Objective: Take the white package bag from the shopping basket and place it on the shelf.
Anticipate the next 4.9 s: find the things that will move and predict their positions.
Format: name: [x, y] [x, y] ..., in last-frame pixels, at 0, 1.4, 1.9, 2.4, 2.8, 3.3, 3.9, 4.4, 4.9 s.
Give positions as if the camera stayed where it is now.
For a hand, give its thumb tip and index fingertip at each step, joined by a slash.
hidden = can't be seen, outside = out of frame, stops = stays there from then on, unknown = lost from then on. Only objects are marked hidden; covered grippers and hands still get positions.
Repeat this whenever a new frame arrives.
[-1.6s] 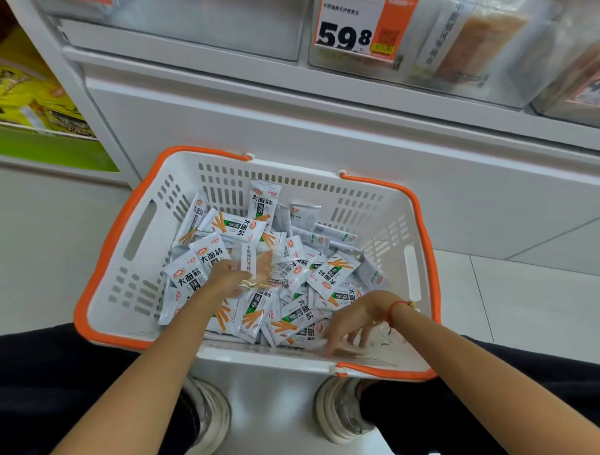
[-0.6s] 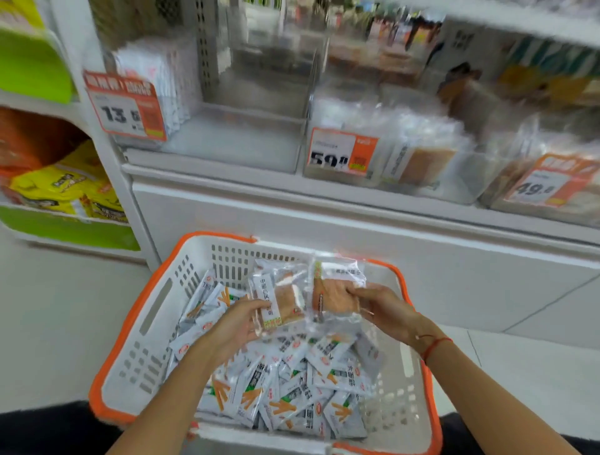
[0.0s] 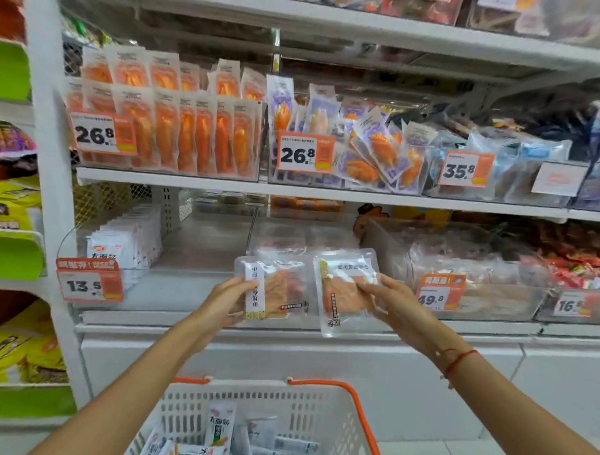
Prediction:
clear packet of brown fish snack: [273, 291] [302, 232] [306, 238] [304, 232] [299, 241] [285, 253] [287, 263] [285, 259] [290, 267]
clear packet of brown fish snack: [348, 292] [370, 238] [366, 244] [362, 244] [356, 245] [340, 258] [342, 274] [343, 272] [342, 279]
left hand: [256, 283]/[264, 279] [290, 244]/[287, 231] [293, 250]/[292, 236] [295, 250]/[290, 243] [285, 257]/[277, 245] [266, 256]/[274, 245] [281, 264]/[275, 255] [287, 260]/[290, 248] [294, 265]/[295, 260]
right hand: [357, 285]/[351, 279] [373, 245]/[378, 236] [368, 252]/[371, 242] [364, 252]/[365, 243] [360, 252]/[363, 245] [350, 258]/[337, 245] [346, 269]/[336, 260] [340, 261]/[334, 256] [338, 271]/[331, 267]

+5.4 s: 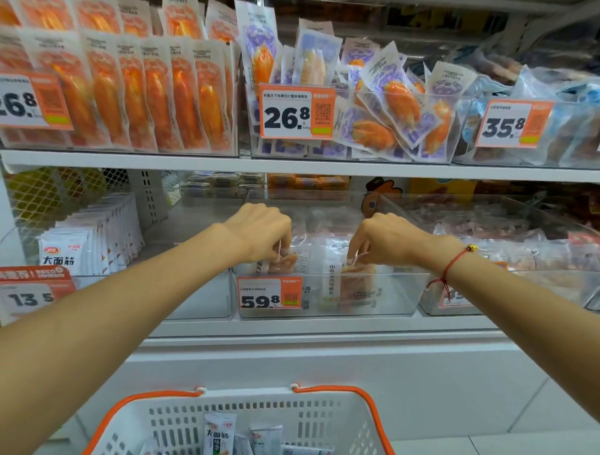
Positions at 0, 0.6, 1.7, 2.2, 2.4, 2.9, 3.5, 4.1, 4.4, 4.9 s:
clear packet of brown fish snack: [283, 265] [280, 272] [277, 273] [277, 271] [277, 275] [277, 275] hidden hidden hidden hidden
left hand: [284, 253]/[288, 247] [269, 257]/[266, 263] [268, 258]/[274, 261] [254, 260]/[261, 266] [262, 245]/[273, 246] [260, 293]/[283, 287] outside outside outside outside
right hand: [355, 261]/[345, 259] [361, 260]/[342, 267] [284, 264]/[280, 261] [298, 266]/[285, 262] [326, 259]/[313, 251] [318, 284]/[303, 284] outside outside outside outside

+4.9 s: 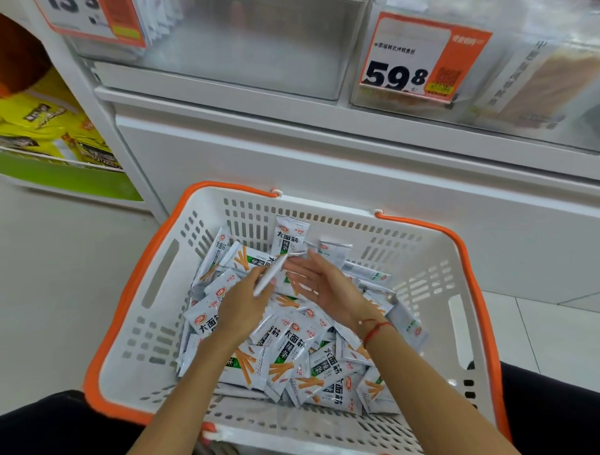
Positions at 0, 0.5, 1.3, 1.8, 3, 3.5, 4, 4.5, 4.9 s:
stack of white snack packets: [272, 274] [250, 266] [262, 291] [260, 275] [240, 81] outside outside outside outside
left hand: [280, 281]/[275, 269] [258, 283]/[260, 270] [266, 293]/[275, 295] [258, 284]/[257, 269] [225, 93]/[239, 108] outside outside outside outside
right hand: [304, 256]/[289, 261] [340, 306]/[332, 302] [313, 295]/[316, 278] [323, 341]/[312, 334] [237, 99]/[226, 105] outside outside outside outside

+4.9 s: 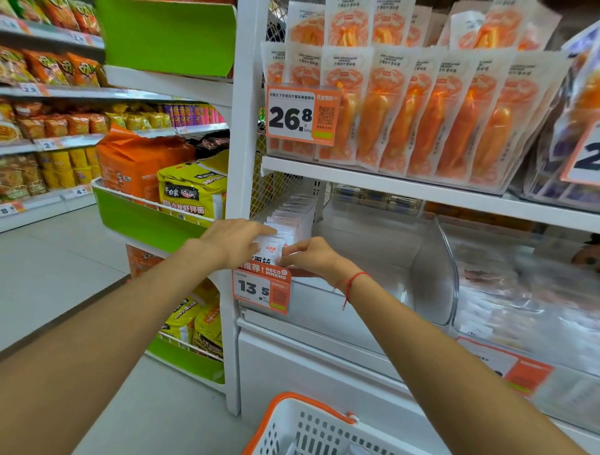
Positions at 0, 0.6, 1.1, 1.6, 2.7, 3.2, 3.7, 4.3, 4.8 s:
left hand: [259, 239]/[277, 222] [312, 368]/[325, 359] outside outside outside outside outside outside outside
right hand: [277, 264]/[283, 262] [356, 386]/[342, 381] outside outside outside outside outside outside outside

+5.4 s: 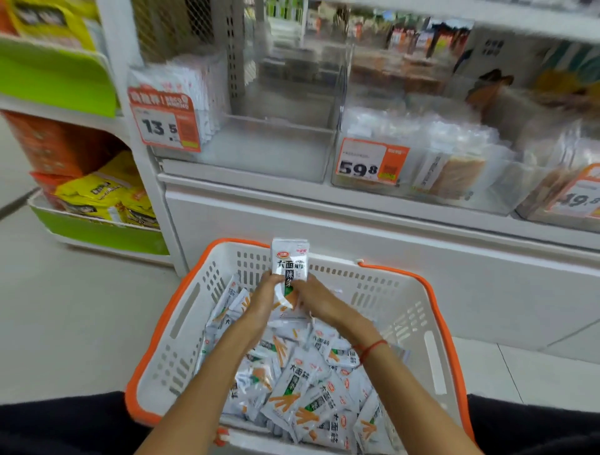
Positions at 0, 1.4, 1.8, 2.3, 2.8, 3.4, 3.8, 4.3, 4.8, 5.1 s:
stack of white snack packets: [290, 275] [253, 105] [251, 103] [244, 97] [244, 97] [239, 105] stops
stack of white snack packets: hidden hidden hidden hidden hidden hidden hidden [270, 371] [289, 344] [259, 335]
left hand: [283, 277]/[291, 273] [241, 87]/[245, 91] [239, 88]/[250, 97] [237, 84]/[247, 92] [240, 80]/[246, 93] [239, 99]/[253, 106] [257, 288]/[266, 287] [274, 386]/[274, 380] [284, 352]/[276, 354] [252, 343]/[252, 335]
right hand: [287, 276]/[285, 281] [247, 93]/[254, 89] [246, 92]/[258, 90] [261, 100]/[260, 95] [259, 101]/[258, 92] [282, 112]/[280, 119] [304, 295]/[303, 299] [316, 392]/[314, 403] [323, 366]/[318, 378] [311, 365]/[318, 378]

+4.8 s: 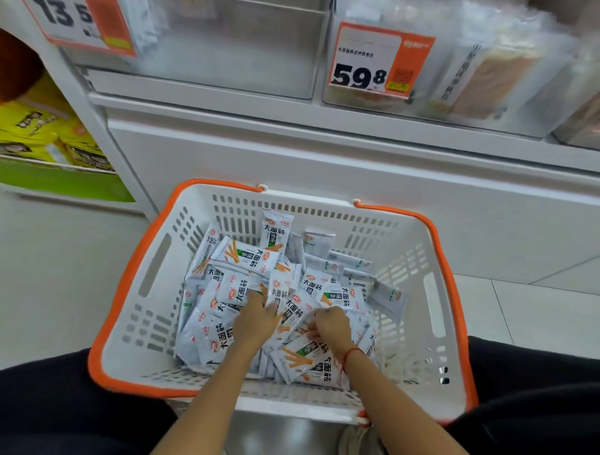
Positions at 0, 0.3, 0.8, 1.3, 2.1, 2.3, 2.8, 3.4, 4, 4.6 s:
stack of white snack packets: [278, 293] [246, 285] [269, 297] [291, 299] [275, 291] [271, 288] [279, 280] [260, 273] [278, 292] [291, 298]
left hand: [273, 301]/[264, 303] [238, 294]/[238, 285] [262, 291]/[266, 289] [288, 287]/[280, 287] [268, 288]/[277, 291] [266, 287]/[273, 287] [274, 280]/[287, 282] [256, 272]/[265, 271] [273, 289]/[270, 276] [290, 284]/[295, 298]
right hand: [315, 312]/[310, 324] [303, 312]/[310, 324] [364, 278]/[364, 275] [297, 280]/[300, 282] [343, 300]/[345, 291] [328, 274]/[331, 266] [286, 282]/[294, 277] [326, 363]/[325, 323] [322, 302]/[307, 299] [293, 268]/[293, 244]

